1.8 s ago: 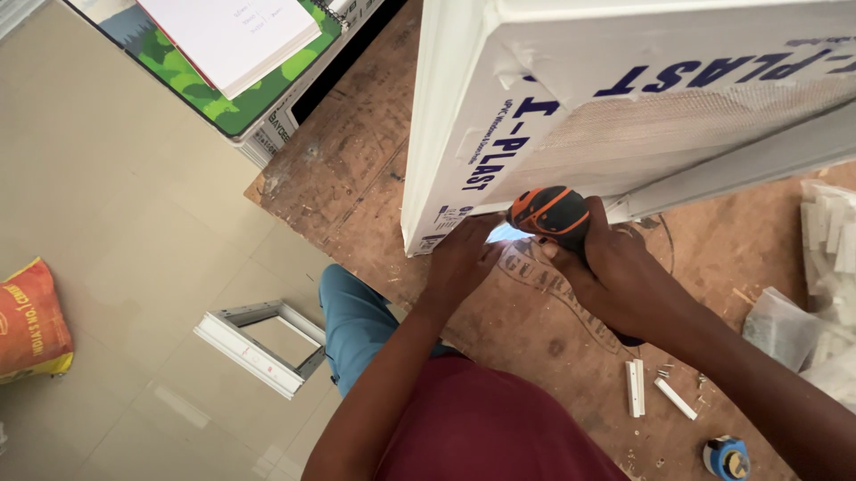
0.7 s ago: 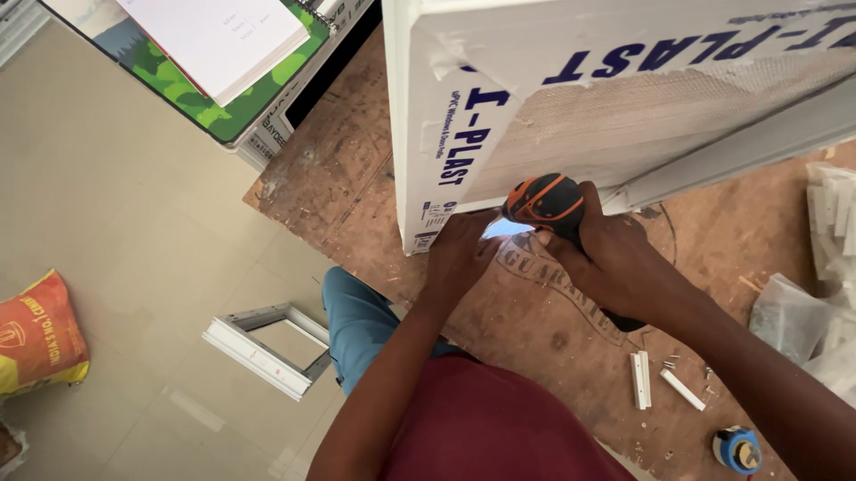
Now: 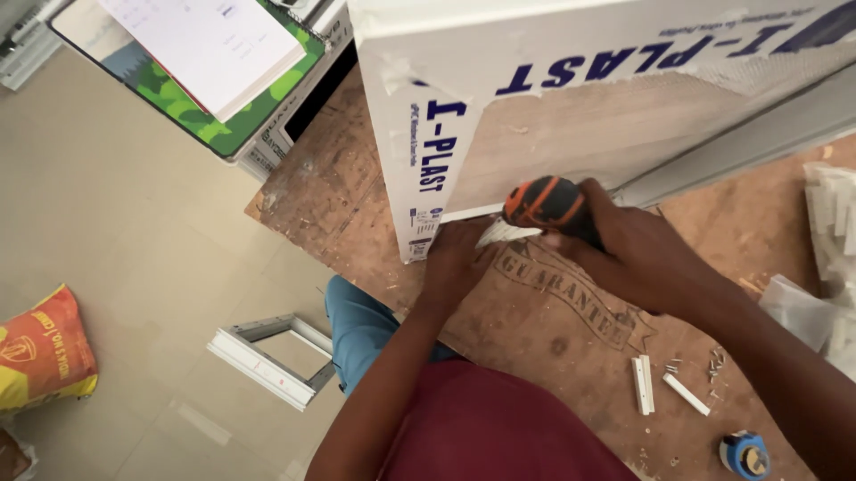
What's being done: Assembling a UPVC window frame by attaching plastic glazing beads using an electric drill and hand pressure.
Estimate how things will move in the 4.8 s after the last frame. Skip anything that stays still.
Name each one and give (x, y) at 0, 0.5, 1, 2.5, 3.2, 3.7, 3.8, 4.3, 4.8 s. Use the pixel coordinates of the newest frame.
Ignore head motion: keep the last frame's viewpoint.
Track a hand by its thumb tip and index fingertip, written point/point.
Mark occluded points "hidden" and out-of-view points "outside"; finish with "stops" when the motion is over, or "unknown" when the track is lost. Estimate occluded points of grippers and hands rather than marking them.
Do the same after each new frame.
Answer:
orange and black cordless drill: (556, 214) (601, 298) (575, 330) (562, 335) stops
left hand: (499, 245)/(492, 215) (485, 249)/(495, 218) (488, 250)/(496, 224) (453, 258)/(447, 244) (458, 266)/(445, 228) (445, 287)/(433, 255) (449, 286)/(435, 253) (455, 283)/(437, 248) (454, 281)/(436, 248)
right hand: (547, 243)/(580, 204) (602, 336)/(617, 302) (572, 357)/(582, 306) (511, 243)/(509, 227) (506, 246)/(496, 232) (461, 246)/(445, 238) (464, 245)/(450, 238) (490, 244)/(477, 228) (487, 245)/(499, 222)

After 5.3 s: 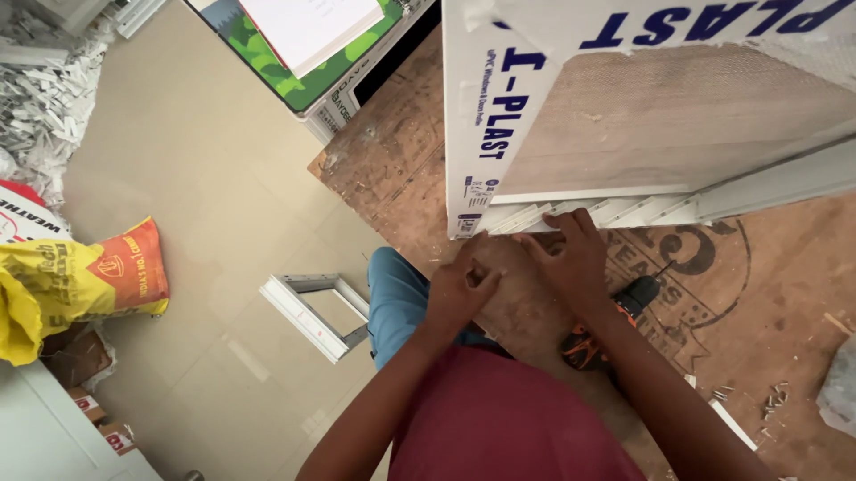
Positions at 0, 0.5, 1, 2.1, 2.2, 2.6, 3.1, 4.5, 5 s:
short white plastic glazing bead: (734, 425) (734, 425) (734, 425) (539, 261) (512, 232) (489, 215) (492, 212) hidden hidden
left hand: (499, 275)/(482, 233) (495, 275)/(480, 235) (493, 285)/(478, 257) (509, 302)/(495, 274) (494, 282)/(472, 257) (482, 267)/(464, 231) (488, 270)/(471, 221) (489, 256)/(484, 208) (480, 280)/(459, 241)
right hand: (521, 240)/(546, 222) (586, 256)/(600, 242) (765, 360)/(761, 351) (549, 258)/(565, 236) (530, 228)/(541, 215) (503, 209)/(513, 201) (500, 206)/(515, 207) (514, 237)/(501, 208) (500, 234)/(500, 207)

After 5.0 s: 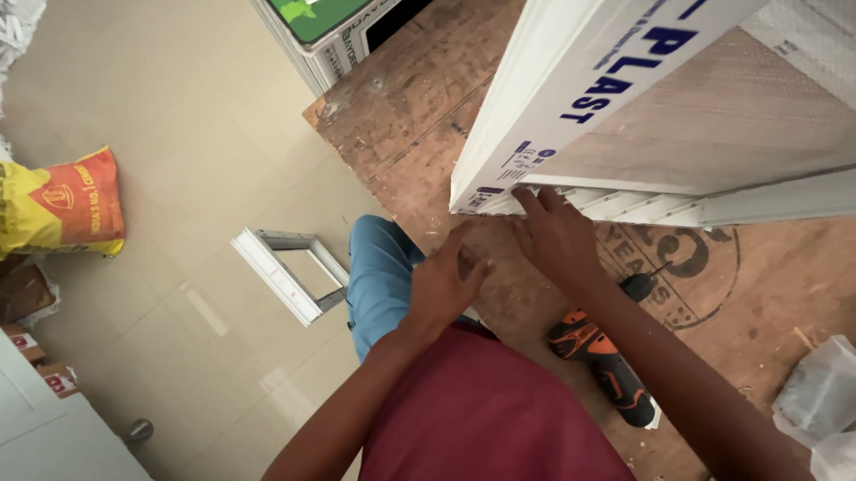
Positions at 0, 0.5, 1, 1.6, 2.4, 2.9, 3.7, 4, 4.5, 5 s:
left hand: (487, 264)/(470, 221) (490, 259)/(473, 214) (506, 228)/(508, 192) (494, 226)/(509, 185) (484, 230)/(485, 215) (484, 231)/(496, 202) (490, 245)/(489, 222) (479, 252)/(471, 229) (467, 229)/(441, 197) (498, 212)/(477, 132)
right hand: (514, 219)/(518, 191) (519, 222)/(516, 191) (534, 224)/(537, 190) (551, 215)/(557, 196) (543, 229)/(535, 193) (544, 229)/(537, 193) (511, 220)/(514, 202) (509, 219)/(513, 201) (488, 217)/(512, 203) (491, 220)/(511, 205)

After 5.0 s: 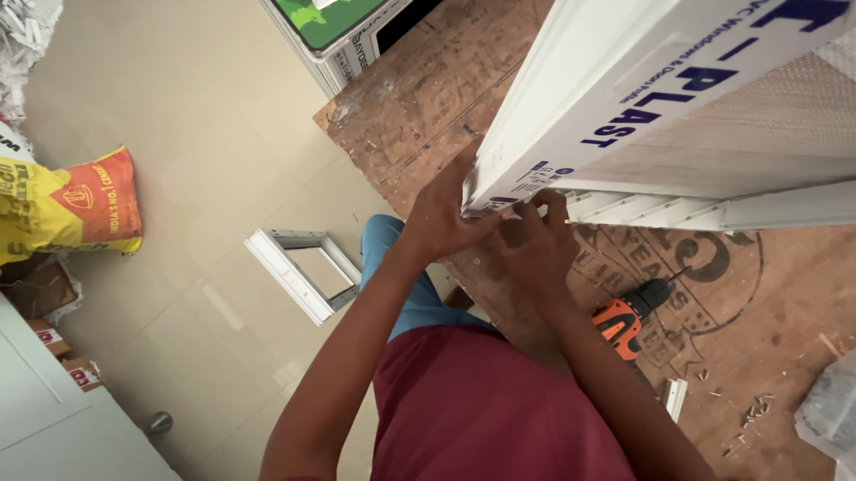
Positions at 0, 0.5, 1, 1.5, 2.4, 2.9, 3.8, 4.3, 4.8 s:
left hand: (501, 214)/(480, 133) (503, 214)/(480, 142) (488, 222)/(465, 150) (483, 220)/(462, 155) (481, 219)/(464, 160) stops
right hand: (495, 222)/(516, 206) (496, 216)/(518, 198) (496, 221)/(514, 206) (498, 220)/(512, 206) (502, 220)/(515, 204) (500, 220)/(514, 206) (500, 218)/(496, 207) stops

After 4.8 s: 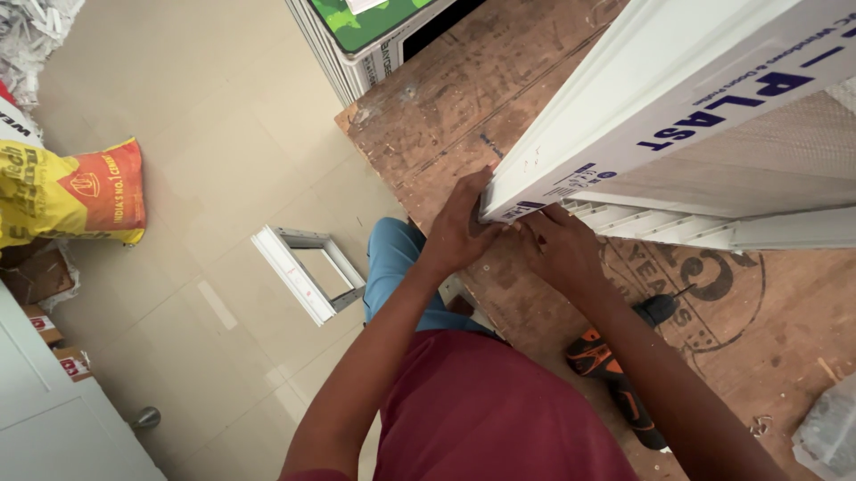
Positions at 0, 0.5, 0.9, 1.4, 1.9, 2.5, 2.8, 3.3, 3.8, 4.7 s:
right hand: (519, 227)/(520, 218) (535, 232)/(529, 220) (522, 238)/(524, 219) (520, 229)/(521, 221) (519, 229)/(520, 222) (519, 229)/(516, 220) (519, 230)/(517, 220) (518, 230)/(514, 218) (515, 245)/(522, 221) outside/(588, 467)

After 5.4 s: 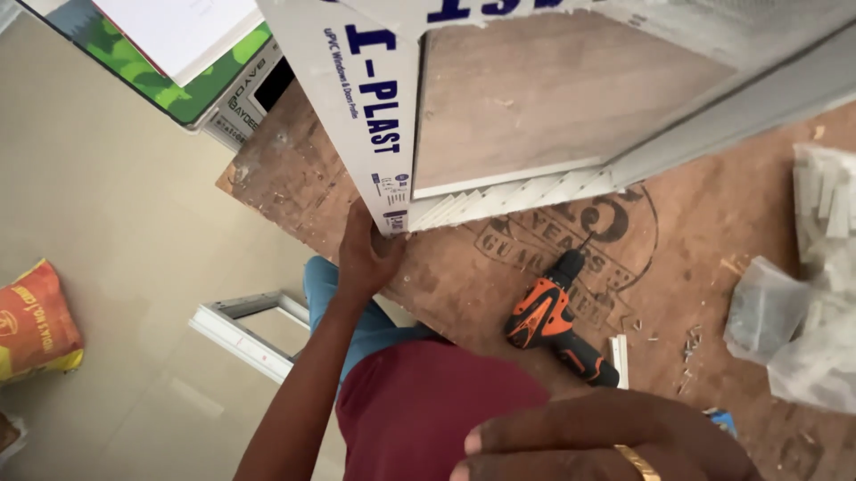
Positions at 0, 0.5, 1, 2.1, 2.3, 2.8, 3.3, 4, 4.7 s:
left hand: (404, 236)/(378, 192) (403, 233)/(378, 193) (407, 234)/(382, 195) (408, 230)/(382, 196) (409, 231)/(383, 194) (412, 232)/(382, 190) (414, 232)/(393, 190) (413, 229)/(389, 181) (414, 229)/(395, 194)
right hand: (540, 468)/(495, 440) (550, 423)/(509, 411) unknown

